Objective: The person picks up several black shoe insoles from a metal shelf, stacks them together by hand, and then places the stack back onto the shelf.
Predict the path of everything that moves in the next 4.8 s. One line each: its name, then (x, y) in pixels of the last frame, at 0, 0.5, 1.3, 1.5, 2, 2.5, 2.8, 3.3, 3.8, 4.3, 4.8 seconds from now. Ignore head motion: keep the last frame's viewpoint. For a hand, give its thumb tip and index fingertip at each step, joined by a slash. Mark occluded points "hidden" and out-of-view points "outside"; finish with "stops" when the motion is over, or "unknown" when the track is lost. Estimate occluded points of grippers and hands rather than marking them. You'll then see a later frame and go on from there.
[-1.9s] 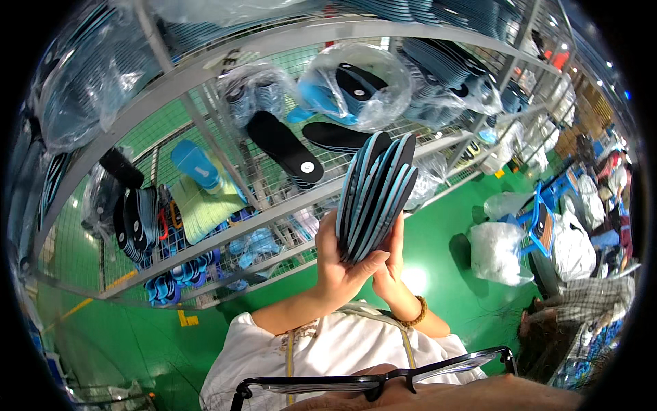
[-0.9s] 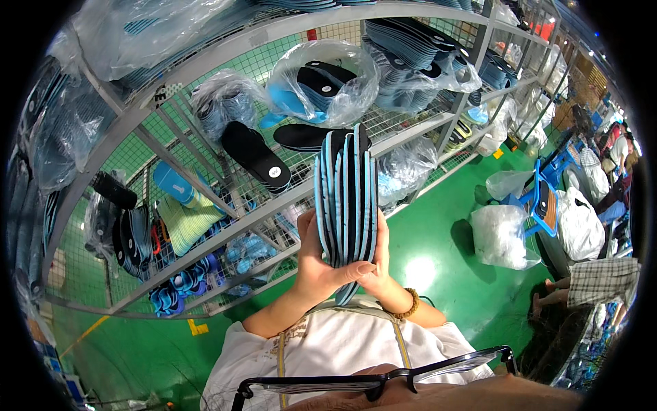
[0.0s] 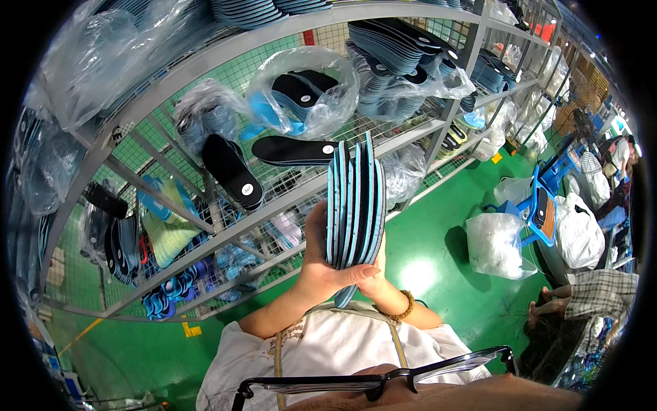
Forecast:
stack of black and blue insoles: (355, 211) (353, 204) (350, 210) (348, 211) (277, 218) (244, 237) (218, 262) (186, 272) (282, 245) (438, 221) (460, 209)
black insole with blue underside: hidden hidden hidden hidden (326, 212) (287, 233) (261, 254) (239, 157) (226, 171) stops
black insole with blue underside: hidden hidden hidden hidden hidden hidden hidden hidden (336, 295) (389, 247) (423, 238)
left hand: (369, 273)/(333, 207) (367, 265)/(329, 203) (359, 247)/(329, 198) (355, 254)/(327, 198) (295, 253)/(295, 218) (234, 253)/(255, 228) (208, 270)/(220, 249) (175, 294)/(184, 260) (253, 238)/(297, 218) (411, 211)/(459, 226) (436, 201)/(480, 216)
right hand: (352, 277)/(368, 209) (354, 271)/(366, 204) (334, 277)/(364, 212) (330, 276)/(361, 212) (310, 260)/(336, 208) (294, 250)/(298, 230) (269, 253)/(274, 236) (237, 140)/(246, 132) (338, 302)/(351, 284) (400, 282)/(415, 275) (431, 273)/(448, 261)

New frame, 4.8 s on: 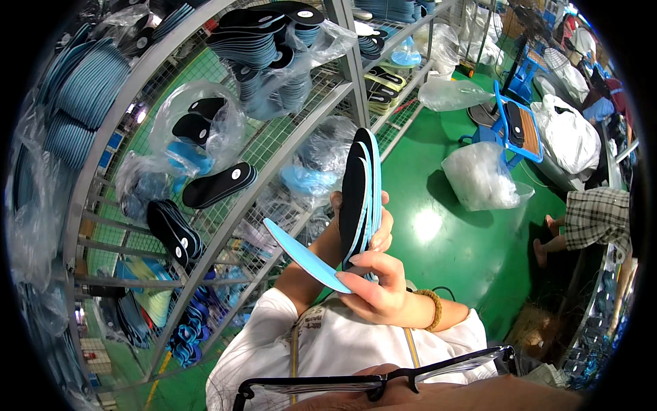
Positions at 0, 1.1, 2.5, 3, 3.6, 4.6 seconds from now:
stack of black and blue insoles: (360, 197) (340, 192) (223, 263) (180, 311) (187, 285) (364, 203)
black insole with blue underside: (306, 257) (296, 256) (273, 253) (159, 210) (166, 231) (166, 231)
black insole with blue underside: hidden hidden hidden hidden (263, 201) (404, 183)
left hand: (330, 197)/(388, 197) (347, 196)/(367, 191) (237, 284)/(242, 259) (170, 324)/(178, 297) (171, 285)/(186, 263) (333, 206)/(368, 189)
right hand: (343, 283)/(343, 276) (330, 280)/(327, 271) (276, 266)/(271, 244) (150, 201)/(154, 197) (256, 209)/(263, 185) (415, 226)/(412, 212)

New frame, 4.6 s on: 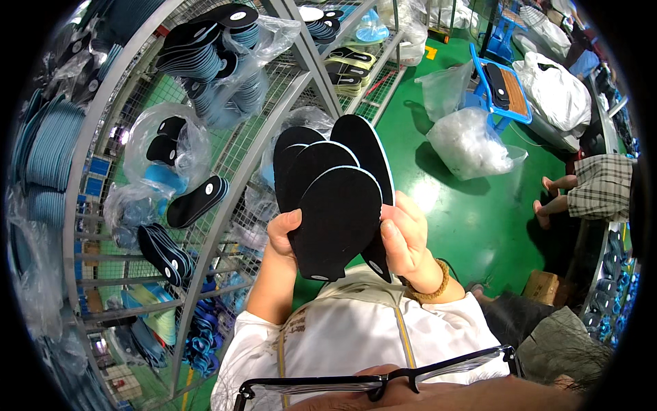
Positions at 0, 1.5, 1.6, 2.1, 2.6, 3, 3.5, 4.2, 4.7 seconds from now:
stack of black and blue insoles: (326, 206) (191, 254) (189, 247) (148, 218) (165, 254) (173, 236) (302, 150) (440, 125) (431, 126)
left hand: (291, 215)/(331, 188) (187, 267)/(191, 249) (183, 260)/(189, 243) (162, 226)/(174, 185) (155, 266)/(158, 228) (167, 257)/(173, 214) (267, 138)/(326, 122) (395, 105)/(446, 108) (394, 113)/(439, 112)

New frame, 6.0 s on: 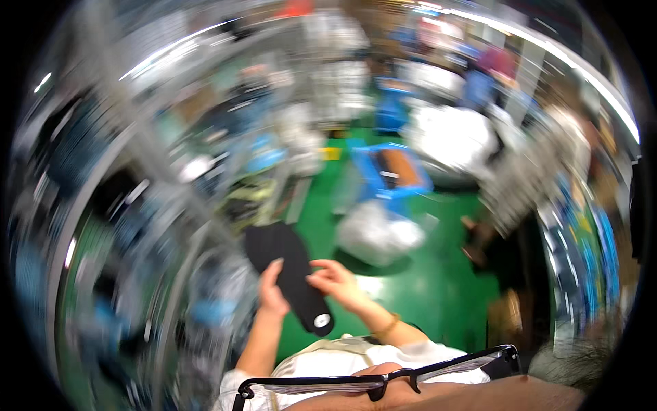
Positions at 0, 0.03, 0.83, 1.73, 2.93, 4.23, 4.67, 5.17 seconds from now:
stack of black and blue insoles: (287, 272) (278, 279) outside outside (147, 402) outside outside hidden
black insole with blue underside: hidden hidden (119, 364) (115, 388) stops
left hand: (277, 263)/(287, 259) (267, 271)/(279, 265) outside outside/(149, 401) (144, 407)/(146, 383) outside outside unknown
right hand: (312, 281)/(312, 266) (306, 285)/(305, 271) (111, 362)/(113, 353) outside/(159, 401) (91, 352)/(61, 298) outside outside unknown

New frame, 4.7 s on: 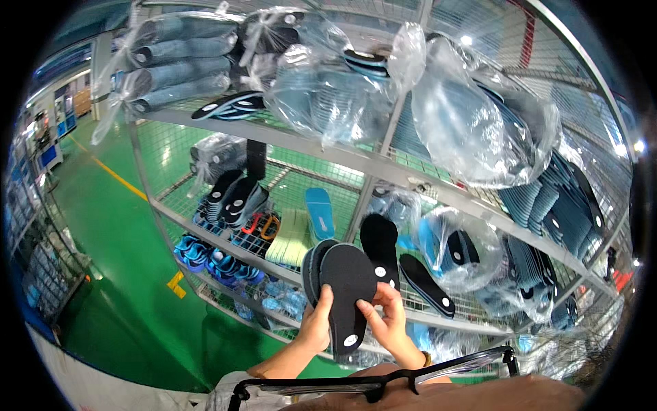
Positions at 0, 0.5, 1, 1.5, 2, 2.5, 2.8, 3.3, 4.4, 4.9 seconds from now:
stack of black and blue insoles: (331, 288) (254, 250) (263, 231) (380, 311) (429, 357) (430, 359) (427, 351) (428, 344) (178, 235) (334, 13)
black insole with blue underside: (349, 293) (378, 23) hidden hidden hidden hidden hidden hidden hidden hidden
black insole with blue underside: hidden hidden hidden (399, 349) (438, 396) (448, 394) outside (440, 383) hidden hidden
left hand: (322, 288)/(339, 280) (239, 249)/(273, 240) (251, 246)/(278, 225) (384, 338)/(395, 334) (427, 386)/(435, 381) (437, 367)/(444, 373) (432, 359)/(433, 373) (428, 362)/(434, 361) (168, 235)/(190, 224) (230, 229)/(234, 195)
right hand: (355, 306)/(369, 285) (371, 9)/outside (347, 172)/(359, 124) (407, 356)/(418, 348) (441, 401)/(450, 397) (462, 398)/(465, 389) (478, 402)/(476, 396) (463, 381)/(458, 372) (221, 83)/(250, 57) (335, 9)/(345, 7)

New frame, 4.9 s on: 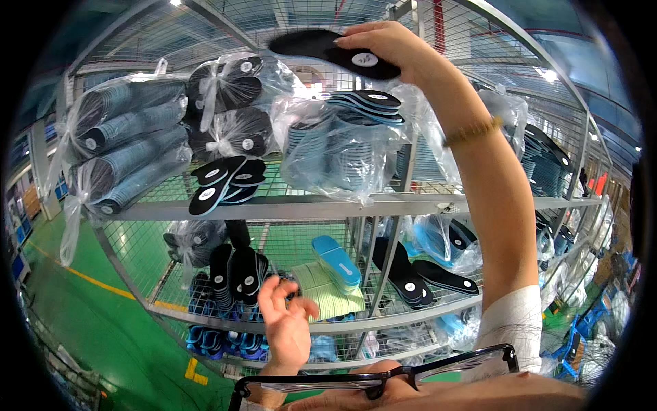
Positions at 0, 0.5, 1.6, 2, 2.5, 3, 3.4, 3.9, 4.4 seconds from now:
second stack of black and blue insoles: hidden hidden (581, 335) (579, 332) (586, 333) (590, 306) (586, 308) (526, 291) (462, 304)
left hand: (296, 316)/(277, 278) (437, 343)/(441, 334) (536, 336)/(533, 338) (537, 336)/(534, 340) (543, 321)/(541, 324) (584, 304)/(582, 307) (582, 305)/(580, 311) (534, 300)/(527, 296) (460, 313)/(467, 303)
right hand: (339, 50)/(340, 45) (584, 153)/(560, 128) (568, 356)/(567, 365) (563, 353)/(567, 360) (566, 361)/(571, 364) (581, 321)/(588, 317) (577, 331)/(587, 317) (538, 327)/(552, 299) (485, 325)/(488, 316)

